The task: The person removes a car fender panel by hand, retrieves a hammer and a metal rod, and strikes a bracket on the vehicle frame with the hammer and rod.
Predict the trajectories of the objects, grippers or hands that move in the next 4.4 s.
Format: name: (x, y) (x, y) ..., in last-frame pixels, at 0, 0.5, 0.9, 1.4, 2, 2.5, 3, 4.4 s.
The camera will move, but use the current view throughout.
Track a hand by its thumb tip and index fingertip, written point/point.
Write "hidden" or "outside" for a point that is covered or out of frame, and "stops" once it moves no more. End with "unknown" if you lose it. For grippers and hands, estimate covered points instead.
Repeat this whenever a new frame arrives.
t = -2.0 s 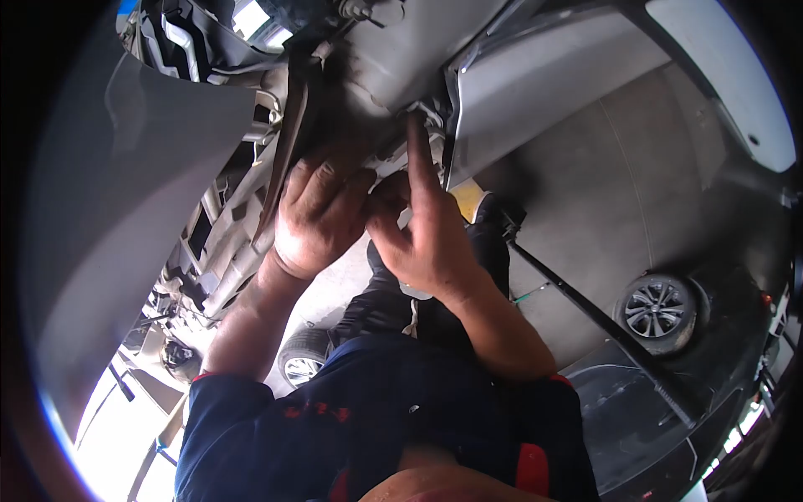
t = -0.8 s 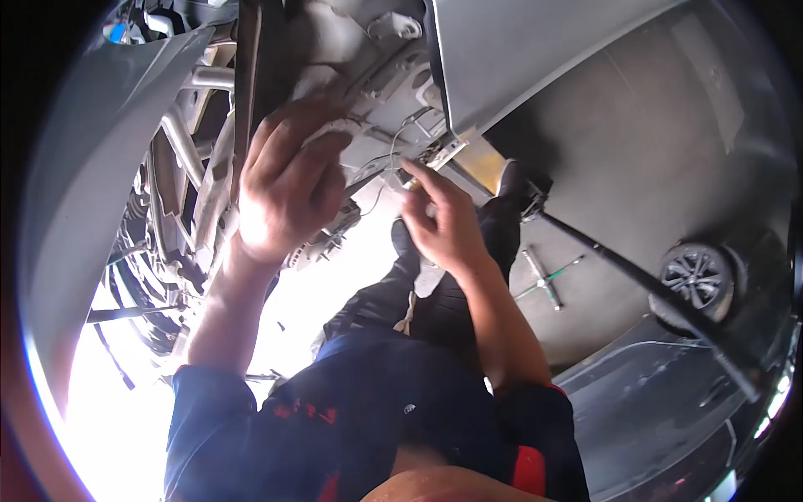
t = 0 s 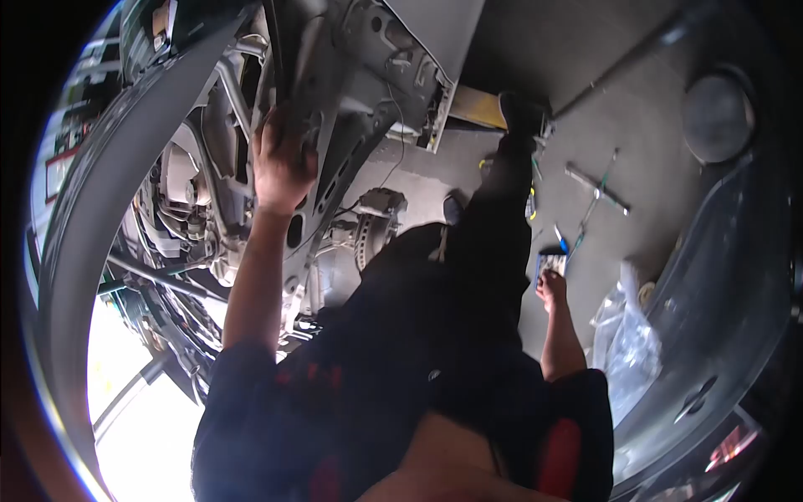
left hand: (303, 141)/(306, 113) (319, 159)/(317, 135) (333, 165)/(327, 142) (341, 191)/(331, 167) (506, 331)/(506, 322) (564, 402)/(563, 396) (463, 340)/(458, 335) (540, 421)/(541, 414)
right hand: (542, 272)/(542, 275) (494, 324)/(494, 325) (465, 361)/(461, 359) (439, 390)/(439, 384) (420, 404)/(419, 398) (411, 403)/(410, 396) (461, 432)/(462, 429) (429, 434)/(430, 429)

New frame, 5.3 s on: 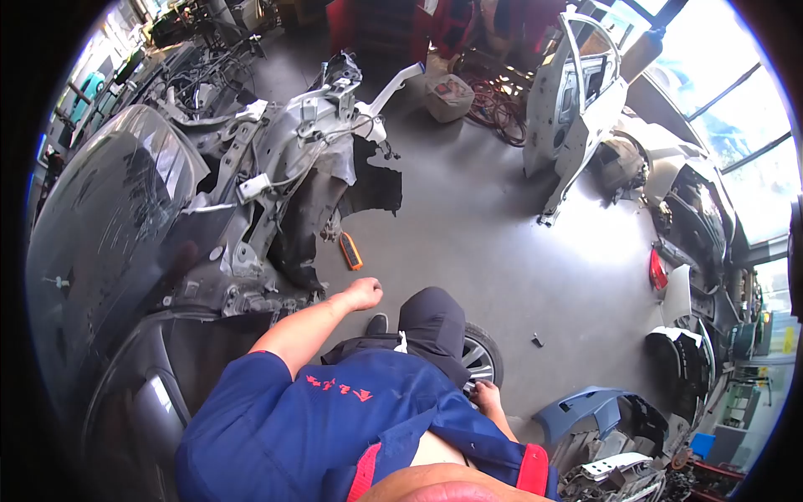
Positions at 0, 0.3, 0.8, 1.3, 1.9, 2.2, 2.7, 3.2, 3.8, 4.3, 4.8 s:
wooden-handled hammer: hidden hidden hidden outside outside outside outside outside (358, 6) (359, 26) (347, 10)
left hand: (378, 291)/(379, 291) (437, 199)/(438, 202) (430, 40)/(427, 37) (415, 48)/(416, 55) (364, 42)/(365, 47) (337, 24)/(339, 29) outside outside outside outside outside
right hand: (476, 382)/(473, 379) (476, 358)/(475, 357) (527, 101)/(524, 102) (472, 41)/(471, 45) (415, 18)/(415, 21) outside outside outside (347, 4)/(345, 6) (335, 23)/(335, 27) (340, 7)/(339, 12)

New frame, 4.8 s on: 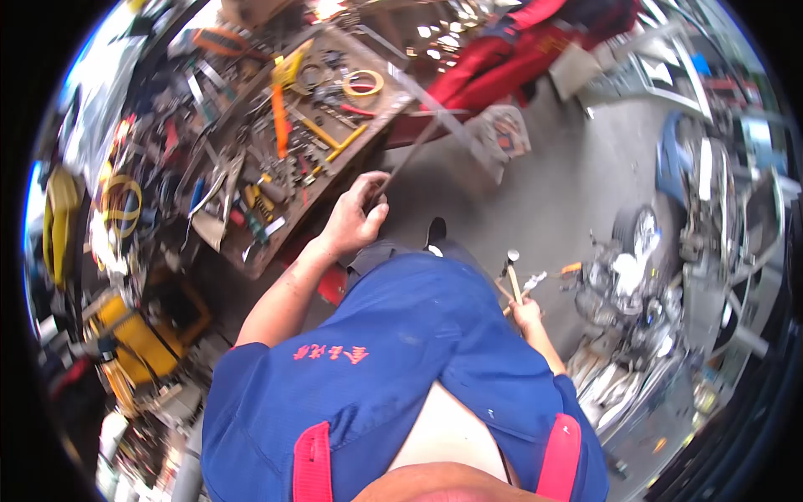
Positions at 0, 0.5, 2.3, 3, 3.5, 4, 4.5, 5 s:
wooden-handled hammer: (516, 286) (533, 294) (668, 225) (691, 227) (698, 263) (694, 278) (691, 301) (714, 302)
T-shaped metal rod wrench: (404, 161) (562, 175) (676, 131) (714, 210) (721, 250) (721, 282) (724, 291) (725, 294)
left hand: (378, 204)/(384, 174) (557, 184)/(560, 187) (675, 131)/(673, 130) (714, 208)/(712, 207) (721, 248)/(719, 249) (720, 280)/(719, 281) (724, 289)/(722, 289) (725, 292)/(724, 292)
right hand: (510, 302)/(516, 301) (535, 307)/(535, 309) (677, 223)/(674, 225) (700, 227)/(699, 226) (705, 260)/(704, 259) (701, 276)/(701, 276) (697, 300)/(696, 299) (719, 300)/(718, 300)

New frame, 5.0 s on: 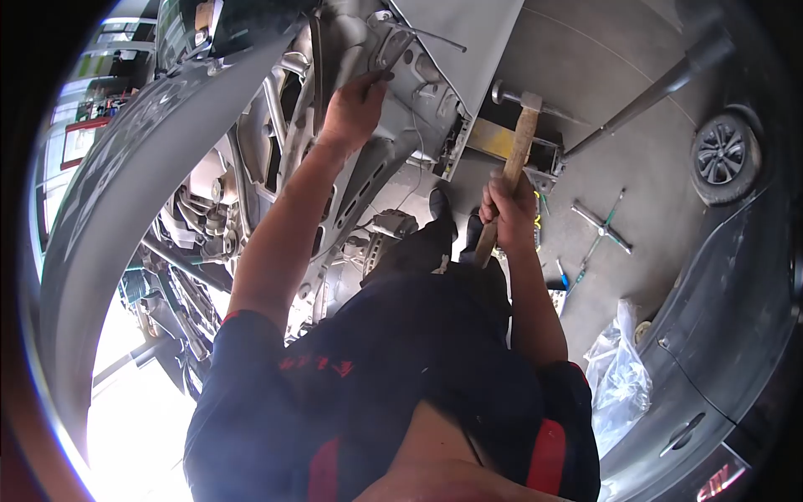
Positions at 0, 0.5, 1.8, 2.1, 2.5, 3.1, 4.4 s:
wooden-handled hammer: (516, 163) (500, 130) (489, 120) (494, 125) (492, 129) (499, 110) (493, 107)
left hand: (381, 85)/(387, 77) (382, 77)/(383, 68) (385, 72)/(382, 68) (387, 77)/(384, 72) (383, 75)/(382, 68) (392, 67)/(396, 64) (392, 70)/(391, 67)
right hand: (495, 181)/(496, 174) (480, 146)/(478, 141) (465, 134)/(470, 144) (467, 140)/(471, 146) (466, 143)/(469, 149) (470, 118)/(474, 126) (475, 112)/(482, 118)

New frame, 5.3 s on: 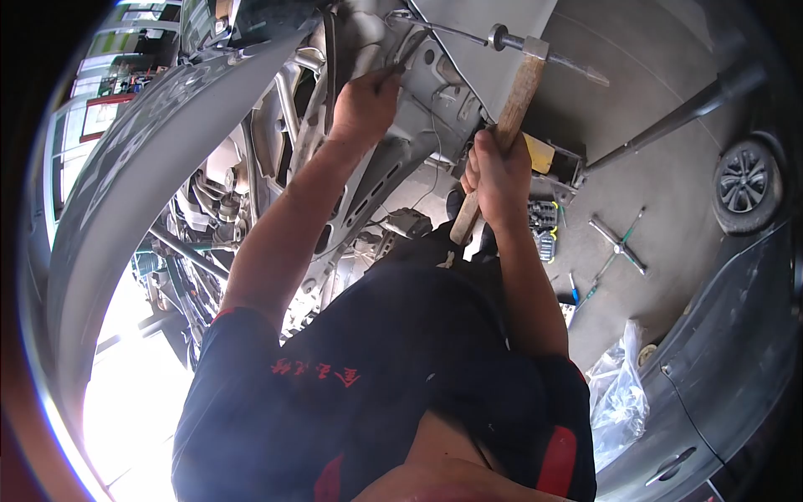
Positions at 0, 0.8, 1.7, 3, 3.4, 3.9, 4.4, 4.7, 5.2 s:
wooden-handled hammer: (509, 125) (514, 143) (510, 148) (513, 141) (511, 136) (505, 130) (513, 138) (518, 133) (560, 180)
T-shaped metal rod wrench: (405, 59) (409, 63) (408, 66) (418, 63) (415, 62) (416, 62) (412, 59) (411, 59) (502, 160)
left hand: (397, 78)/(396, 72) (399, 82)/(398, 75) (401, 84)/(399, 79) (415, 79)/(416, 75) (410, 78)/(417, 78) (412, 79)/(416, 79) (406, 78)/(411, 74) (405, 75)/(412, 71) (447, 153)/(461, 156)
right hand: (479, 132)/(486, 139) (484, 146)/(489, 155) (481, 155)/(482, 164) (485, 152)/(489, 158) (479, 147)/(483, 154) (489, 136)/(491, 147) (478, 139)/(480, 149) (480, 135)/(485, 146) (533, 166)/(525, 153)

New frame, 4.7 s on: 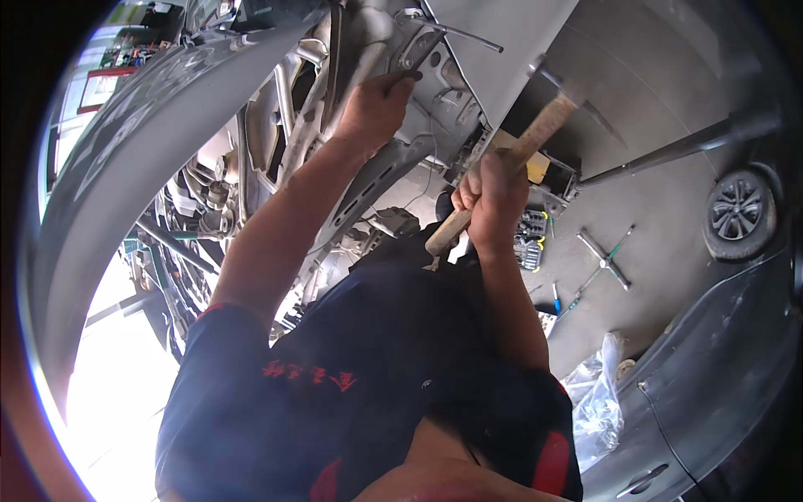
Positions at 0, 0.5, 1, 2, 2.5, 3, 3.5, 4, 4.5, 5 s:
wooden-handled hammer: (521, 153) (558, 205) (561, 125) (561, 107) (558, 108) (561, 112) (564, 117) stops
T-shaped metal rod wrench: (418, 63) (501, 179) (550, 122) (541, 116) (540, 116) (542, 121) (545, 125) stops
left hand: (409, 80)/(417, 76) (445, 166)/(459, 169) (431, 64)/(447, 65) (398, 4)/(412, 12) (400, 10)/(415, 18) (401, 10)/(416, 17) (412, 10)/(408, 8) (427, 12)/(422, 2) stops
right hand: (482, 152)/(485, 163) (532, 188)/(525, 174) (536, 111)/(531, 113) (528, 113)/(526, 114) (527, 110)/(529, 115) (529, 114)/(530, 120) (533, 118)/(533, 125) stops

